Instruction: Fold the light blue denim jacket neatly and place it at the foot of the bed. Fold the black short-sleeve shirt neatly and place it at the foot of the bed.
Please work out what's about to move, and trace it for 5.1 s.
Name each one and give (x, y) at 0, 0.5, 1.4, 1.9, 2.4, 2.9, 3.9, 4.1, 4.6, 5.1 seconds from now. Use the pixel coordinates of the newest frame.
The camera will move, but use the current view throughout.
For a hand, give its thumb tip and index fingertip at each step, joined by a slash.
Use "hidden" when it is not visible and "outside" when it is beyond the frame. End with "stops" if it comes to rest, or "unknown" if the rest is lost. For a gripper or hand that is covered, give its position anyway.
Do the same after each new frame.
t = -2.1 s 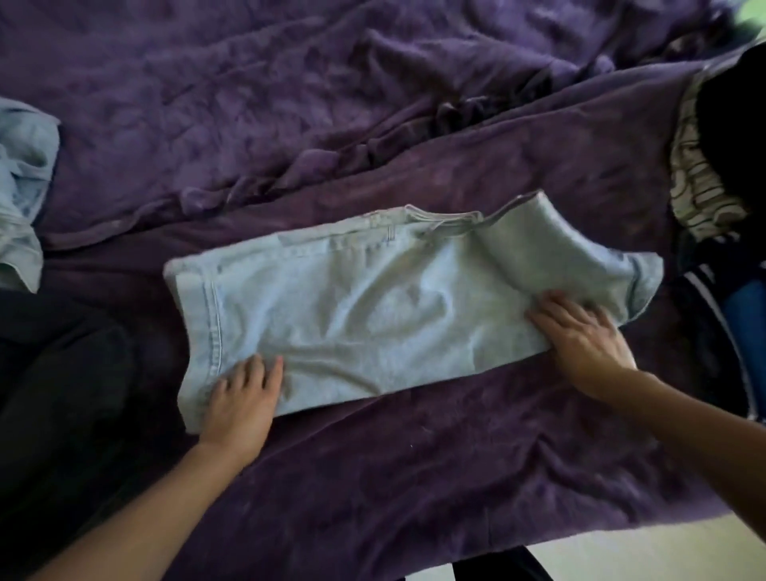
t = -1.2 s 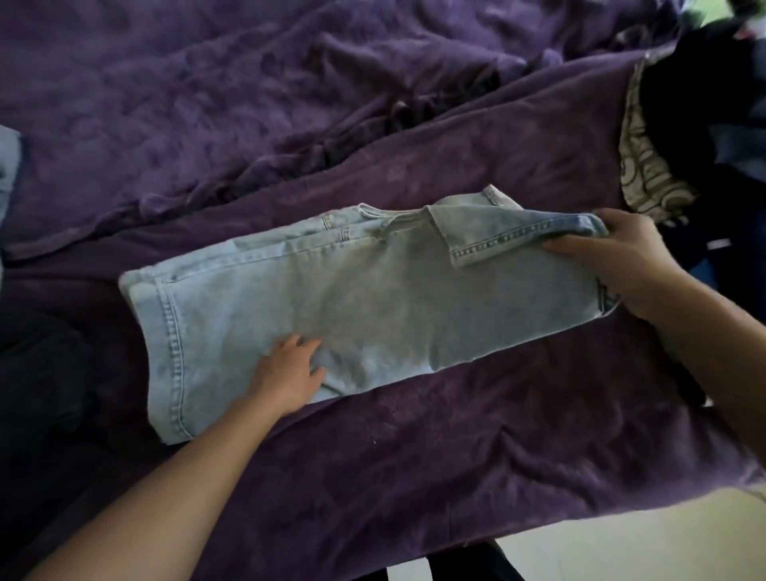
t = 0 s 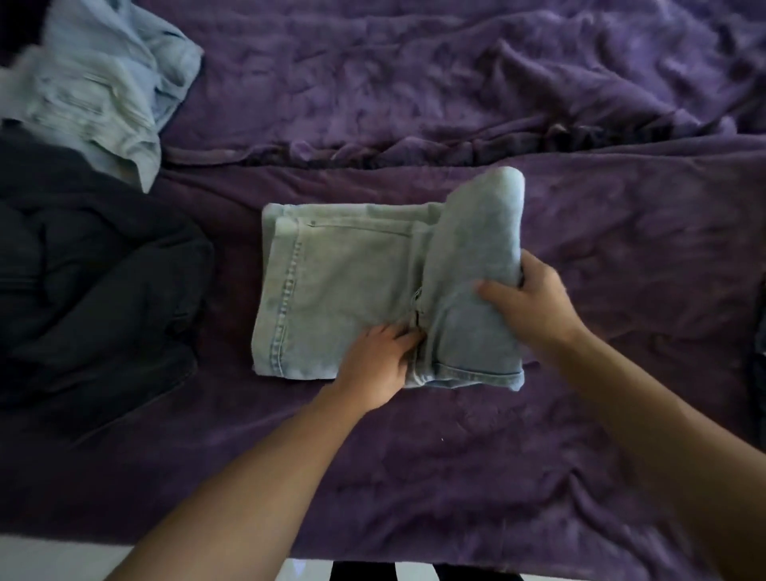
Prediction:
light blue denim jacket: (395, 291) (307, 287) (322, 284) (481, 446) outside outside outside outside outside hidden
left hand: (407, 352)/(425, 328) (186, 355)/(194, 344) (307, 293)/(287, 258) (428, 412)/(427, 371) outside outside outside outside unknown
right hand: (478, 284)/(483, 266) (260, 308)/(261, 278) (345, 291)/(380, 256) (492, 437)/(536, 390) outside outside outside outside outside unknown

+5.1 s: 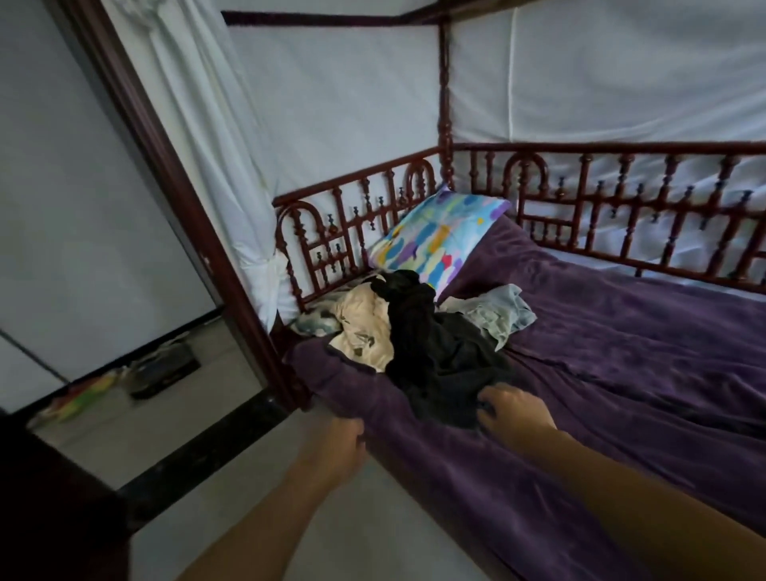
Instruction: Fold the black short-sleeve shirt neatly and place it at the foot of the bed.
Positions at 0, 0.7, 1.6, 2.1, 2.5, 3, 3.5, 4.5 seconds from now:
black short-sleeve shirt: (413, 329) (413, 329) (411, 326) (438, 303) (427, 241) (388, 250) (397, 234) (394, 249)
left hand: (362, 435)/(358, 438) (347, 330)/(345, 332) (391, 332)/(406, 317) (425, 280)/(424, 282) (402, 188)/(397, 204) (399, 135)/(399, 148) (354, 148)/(356, 149) (384, 178)/(389, 166)
right hand: (477, 406)/(476, 394) (427, 334)/(431, 334) (419, 335)/(416, 336) (475, 297)/(468, 294) (485, 202)/(479, 213) (389, 262)/(428, 245) (419, 215)/(412, 220) (458, 252)/(450, 248)

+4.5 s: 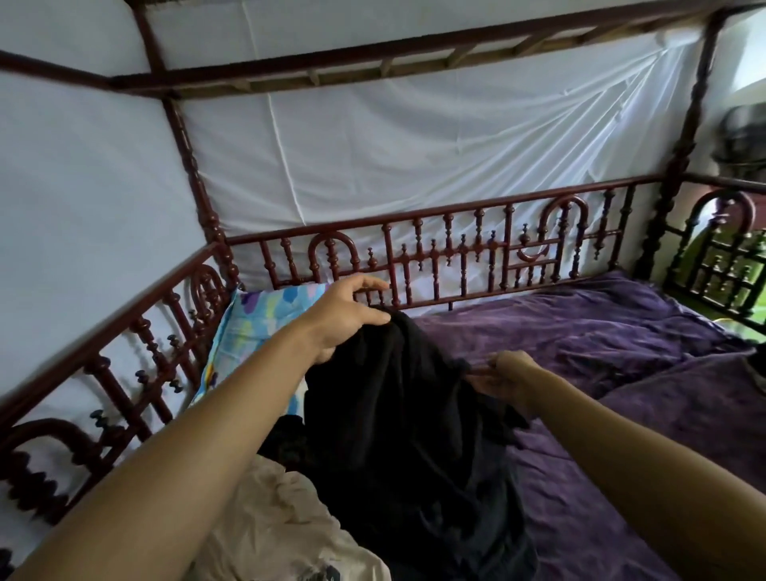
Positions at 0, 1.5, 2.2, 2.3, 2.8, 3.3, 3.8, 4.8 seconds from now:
black short-sleeve shirt: (395, 413) (416, 427) (521, 441) (522, 415) (556, 417) (561, 410) (674, 441) (742, 475)
left hand: (386, 314)/(391, 291) (346, 317)/(340, 313) (511, 322)/(517, 317) (530, 280)/(541, 273) (447, 298)/(445, 296) (478, 280)/(481, 279) (662, 324)/(661, 325) (608, 454)/(601, 455)
right hand: (489, 369)/(478, 368) (514, 329)/(512, 337) (563, 397)/(570, 365) (587, 414)/(600, 404) (665, 380)/(660, 369) (660, 386)/(680, 404) outside (717, 427)/(706, 419)

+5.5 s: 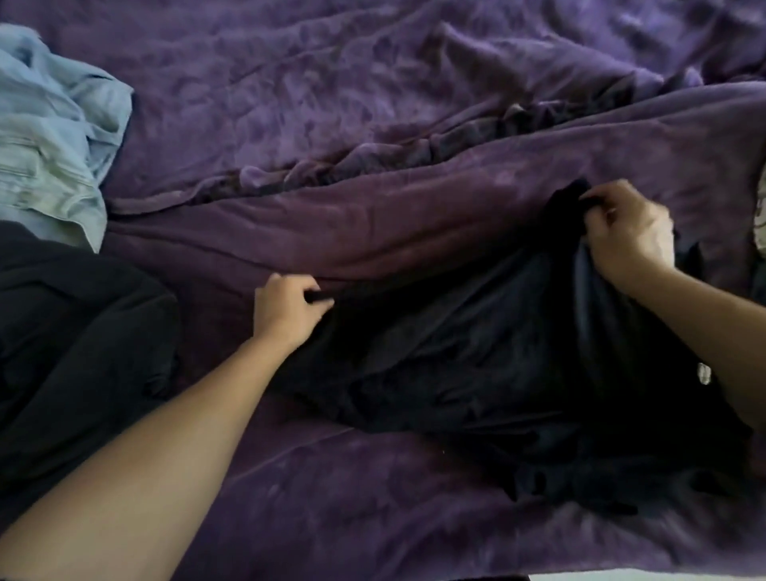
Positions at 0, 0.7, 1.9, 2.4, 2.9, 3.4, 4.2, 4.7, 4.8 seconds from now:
black short-sleeve shirt: (509, 359) (482, 303) (463, 315) (465, 307) (483, 312) (499, 356) (488, 380) (482, 330) (489, 333)
left hand: (331, 297)/(319, 288) (313, 371)/(295, 382) (422, 480)/(408, 469) (422, 435)/(428, 411) (444, 465)/(424, 453) (345, 517)/(353, 502) (215, 528)/(227, 498) (261, 286)/(241, 273) (315, 307)/(307, 286)
right hand: (591, 212)/(589, 195) (426, 464)/(425, 418) (565, 462)/(569, 455) (650, 425)/(638, 412) (570, 429)/(562, 370) (714, 533)/(677, 487) (732, 486)/(715, 468) (649, 168)/(640, 172) (585, 271)/(601, 216)

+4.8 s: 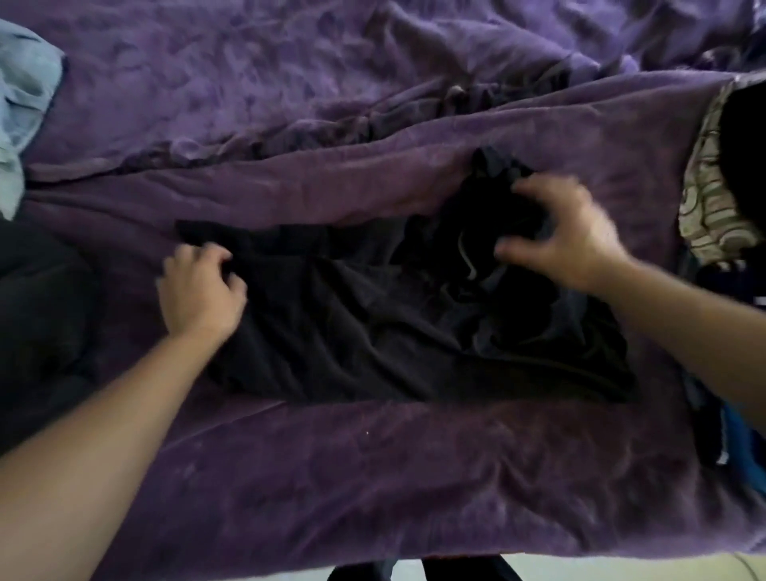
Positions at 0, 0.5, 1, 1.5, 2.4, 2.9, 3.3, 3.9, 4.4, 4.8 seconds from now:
black short-sleeve shirt: (413, 311) (428, 288) (401, 291) (399, 284) (330, 283) (329, 287) (320, 288) (319, 292) (210, 301) (240, 293)
left hand: (232, 279)/(224, 257) (286, 270)/(279, 258) (187, 233)/(168, 207) (376, 309)/(373, 277) (273, 327)/(266, 307) (339, 376)/(344, 334) (340, 374)/(344, 333) (330, 370)/(332, 331) (131, 392)/(136, 375) (207, 294)/(187, 288)
right hand: (500, 247)/(519, 193) (564, 133)/(562, 125) (547, 164)/(560, 162) (558, 184)/(593, 180) (383, 257)/(390, 250) (405, 169)/(435, 173) (423, 212)/(412, 194) (415, 290)/(438, 277) (168, 306)/(175, 291) (297, 292)/(330, 268)

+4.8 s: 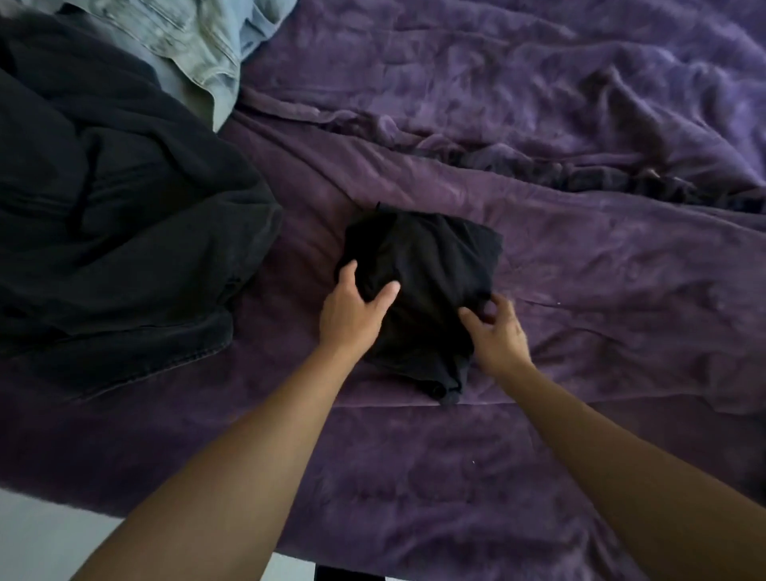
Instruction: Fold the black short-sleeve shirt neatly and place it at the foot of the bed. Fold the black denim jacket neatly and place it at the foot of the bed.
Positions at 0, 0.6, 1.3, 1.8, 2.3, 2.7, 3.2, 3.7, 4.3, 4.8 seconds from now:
black short-sleeve shirt: (419, 294) (417, 289) outside outside outside outside hidden hidden hidden hidden
black denim jacket: (126, 216) (126, 216) (126, 216) (126, 216) (126, 216) (126, 216) (126, 216) (126, 216) (126, 216) (37, 188)
left hand: (393, 284)/(359, 266) (394, 262)/(390, 224) (664, 412)/(656, 375) outside outside outside outside outside outside (50, 367)/(75, 337)
right hand: (462, 309)/(488, 296) (418, 314)/(457, 283) (714, 497)/(757, 450) outside outside outside outside outside (69, 388)/(96, 343) (122, 394)/(144, 347)

